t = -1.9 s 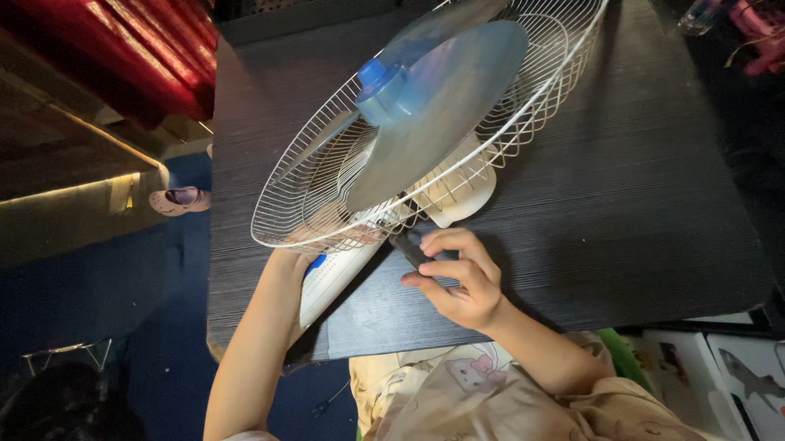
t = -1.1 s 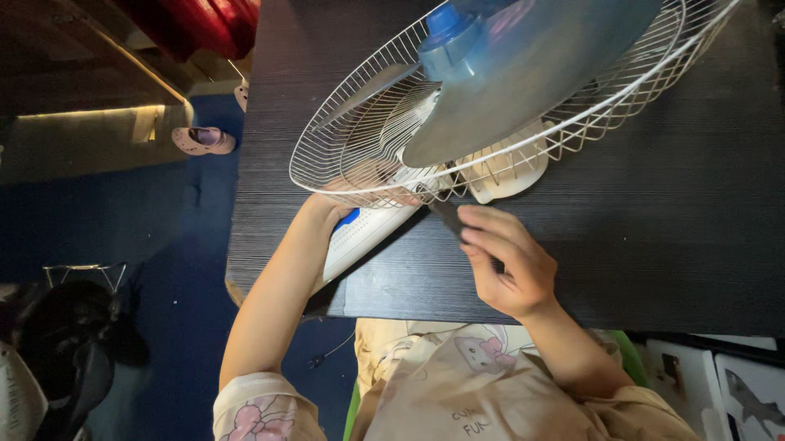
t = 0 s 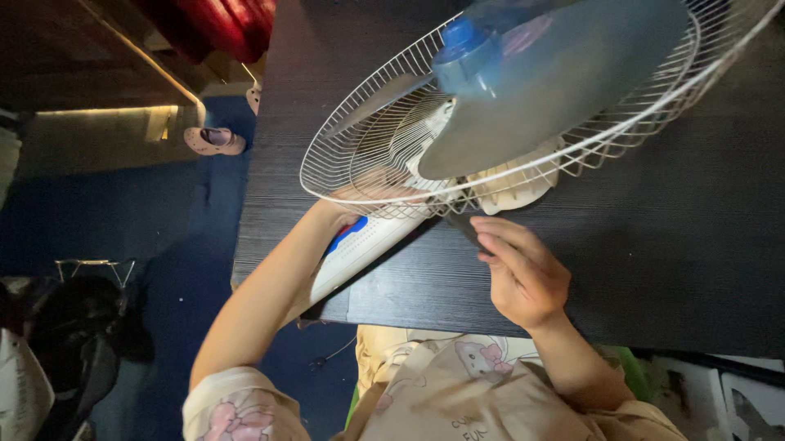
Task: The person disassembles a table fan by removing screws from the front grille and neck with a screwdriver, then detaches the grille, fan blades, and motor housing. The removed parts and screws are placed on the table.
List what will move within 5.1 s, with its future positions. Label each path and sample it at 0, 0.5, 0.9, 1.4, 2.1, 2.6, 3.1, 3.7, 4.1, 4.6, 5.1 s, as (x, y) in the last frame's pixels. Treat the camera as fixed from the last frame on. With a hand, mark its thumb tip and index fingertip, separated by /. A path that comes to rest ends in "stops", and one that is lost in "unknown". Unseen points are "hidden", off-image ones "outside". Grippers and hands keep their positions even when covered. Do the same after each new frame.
black-handled screwdriver: (465, 228) (460, 231) (459, 241) (455, 231) (446, 220) (447, 226) (445, 225) (447, 225) (445, 228) (451, 228) (460, 231)
left hand: (421, 199)/(422, 198) (421, 197)/(425, 185) (425, 201)/(429, 187) (421, 196)/(426, 187) (419, 195)/(422, 182) (423, 195)/(428, 185) (418, 198)/(422, 175) (420, 198)/(420, 179) (421, 197)/(422, 172) (426, 194)/(428, 168) (414, 175)/(416, 173)
right hand: (488, 241)/(485, 230) (469, 255)/(485, 251) (452, 270)/(468, 262) (438, 260)/(449, 251) (458, 253)/(452, 246) (439, 267)/(455, 246) (442, 259)/(448, 243) (439, 261)/(450, 243) (459, 255)/(450, 248) (449, 255)/(458, 246) (475, 248)/(465, 247)

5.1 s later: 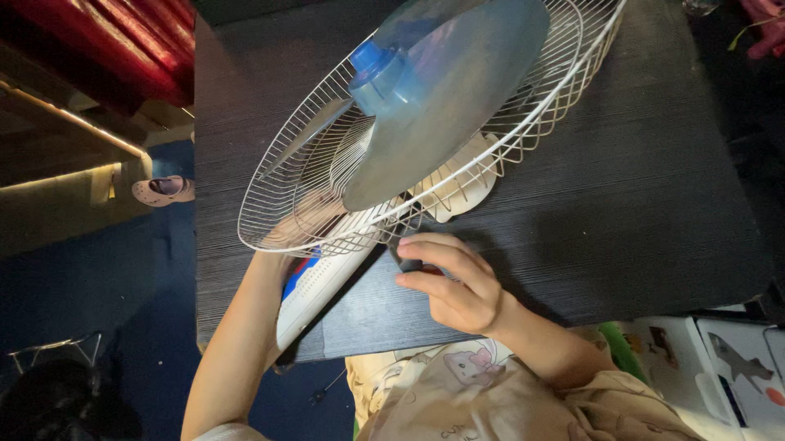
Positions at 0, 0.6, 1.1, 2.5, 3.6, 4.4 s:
left hand: (354, 200)/(360, 195) (368, 218)/(361, 183) (370, 223)/(366, 194) (364, 235)/(368, 207) (370, 227)/(371, 197) (353, 205)/(355, 190)
right hand: (419, 264)/(406, 267) (413, 271)/(410, 271) (395, 286)/(404, 275) (417, 272)/(419, 271) (409, 264)/(409, 252) (402, 281)/(405, 268)

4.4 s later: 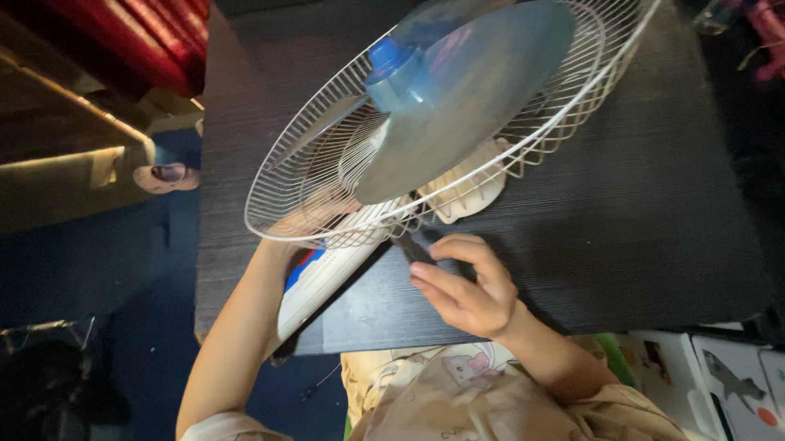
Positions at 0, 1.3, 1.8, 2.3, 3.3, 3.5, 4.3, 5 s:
left hand: (365, 201)/(366, 187) (355, 186)/(364, 184) (362, 200)/(353, 167) (343, 170)/(349, 190) (358, 192)/(367, 193) (357, 191)/(364, 183) (376, 303)/(384, 254) (441, 305)/(401, 255)
right hand: (412, 277)/(418, 264) (423, 275)/(433, 266) (427, 276)/(438, 266) (426, 274)/(437, 266) (445, 267)/(430, 268) (440, 272)/(430, 269) (422, 276)/(432, 255) (426, 323)/(422, 303)

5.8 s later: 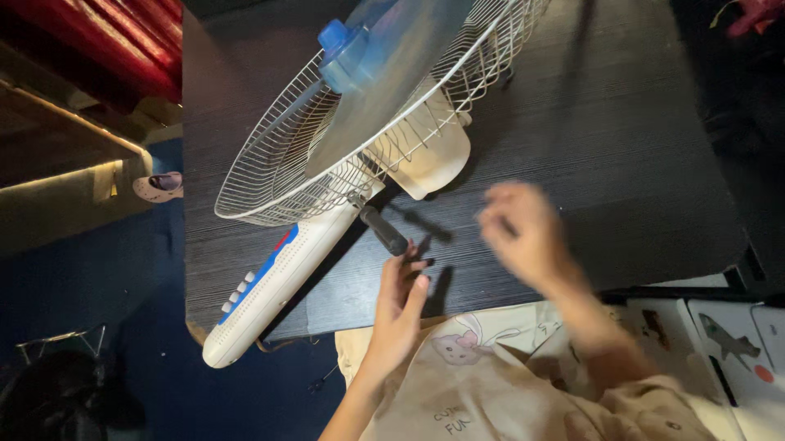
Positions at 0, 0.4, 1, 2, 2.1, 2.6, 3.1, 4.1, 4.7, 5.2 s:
black-handled screwdriver: (381, 228) (381, 228) (381, 228) (373, 241) (373, 242) (374, 236) (374, 230) (374, 230) (374, 230) (384, 234)
small metal nut: hidden (580, 106) (585, 72) stops
left hand: (424, 281)/(411, 248) (414, 282)/(407, 284) (411, 279)/(412, 274) (404, 273)/(406, 276) (403, 271)/(405, 274) (401, 269)/(403, 274) (415, 279)/(408, 284) (339, 247)/(321, 249) (327, 188)/(332, 180) (337, 196)/(333, 150)
right hand: (492, 226)/(493, 221) (585, 110)/(590, 109) (611, 79)/(613, 80) (589, 90)/(592, 77) (589, 89)/(592, 76) (587, 90)/(591, 76) (587, 91)/(590, 76) (589, 82)/(589, 58) (384, 288)/(393, 219) (382, 272)/(397, 230)

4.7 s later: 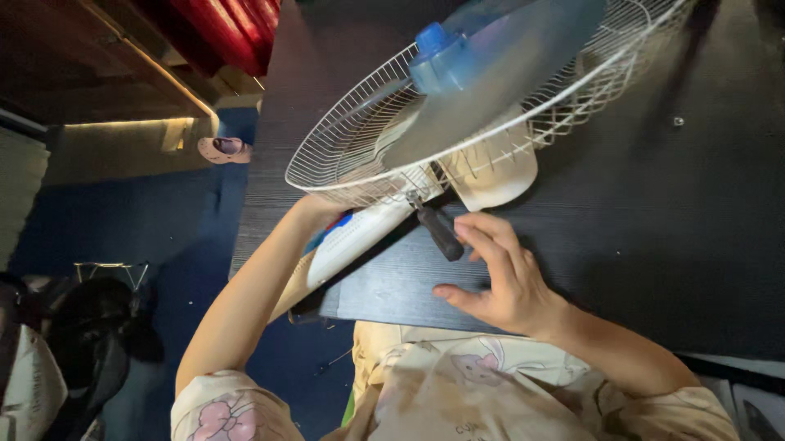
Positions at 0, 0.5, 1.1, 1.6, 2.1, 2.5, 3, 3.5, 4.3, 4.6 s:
white table fan with blue blades: (432, 129) (435, 133) (438, 139) (436, 136) (437, 131) (438, 134) (433, 133) (436, 136) (446, 131) (451, 131)
left hand: (395, 182)/(399, 175) (404, 192)/(406, 147) (403, 195)/(401, 172) (403, 194)/(407, 166) (403, 186)/(413, 156) (393, 176)/(408, 162) (392, 172)/(405, 166) (396, 175)/(405, 166) (411, 186)/(409, 165) (412, 185)/(414, 168)
right hand: (437, 291)/(464, 225) (437, 275)/(465, 237) (459, 245)/(448, 235) (431, 247)/(444, 231) (439, 236)/(432, 230) (417, 254)/(432, 236) (432, 243)/(444, 232) (417, 252)/(442, 233) (454, 234)/(456, 229) (440, 241)/(457, 232)

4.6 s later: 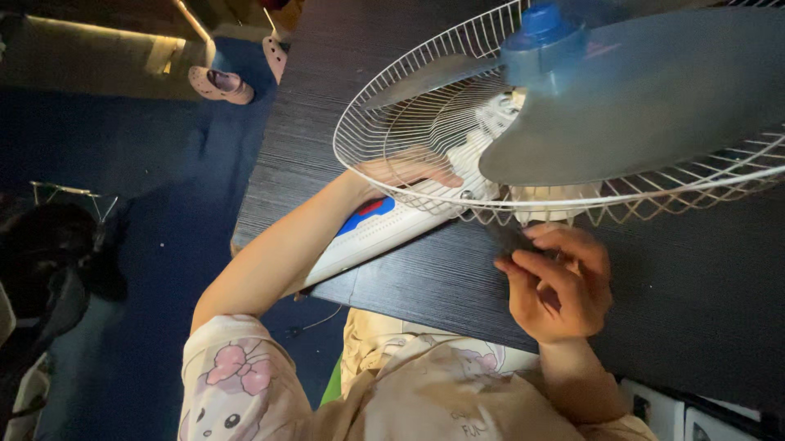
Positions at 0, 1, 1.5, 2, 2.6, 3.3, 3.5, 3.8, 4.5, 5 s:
white table fan with blue blades: (515, 137) (514, 141) (514, 143) (521, 135) (502, 133) (487, 131) (492, 130) (482, 129) stops
black-handled screwdriver: (510, 240) (507, 239) (500, 239) (506, 234) (489, 227) (474, 231) (474, 232) (471, 231) (475, 230) (475, 220)
left hand: (459, 184)/(458, 165) (453, 186)/(455, 188) (452, 186)/(453, 189) (448, 184)/(457, 181) (463, 183)/(468, 162) (455, 184)/(465, 138) (458, 165)/(468, 141) (445, 182)/(452, 154) (425, 165)/(441, 155) (417, 145)/(441, 149)
right hand: (497, 255)/(521, 251) (518, 257)/(532, 247) (510, 262)/(522, 252) (502, 252)/(512, 238) (486, 250)/(492, 242) (475, 262)/(471, 247) (456, 261)/(460, 244) (474, 255)/(476, 240) (476, 251)/(481, 239) (465, 261)/(469, 244)

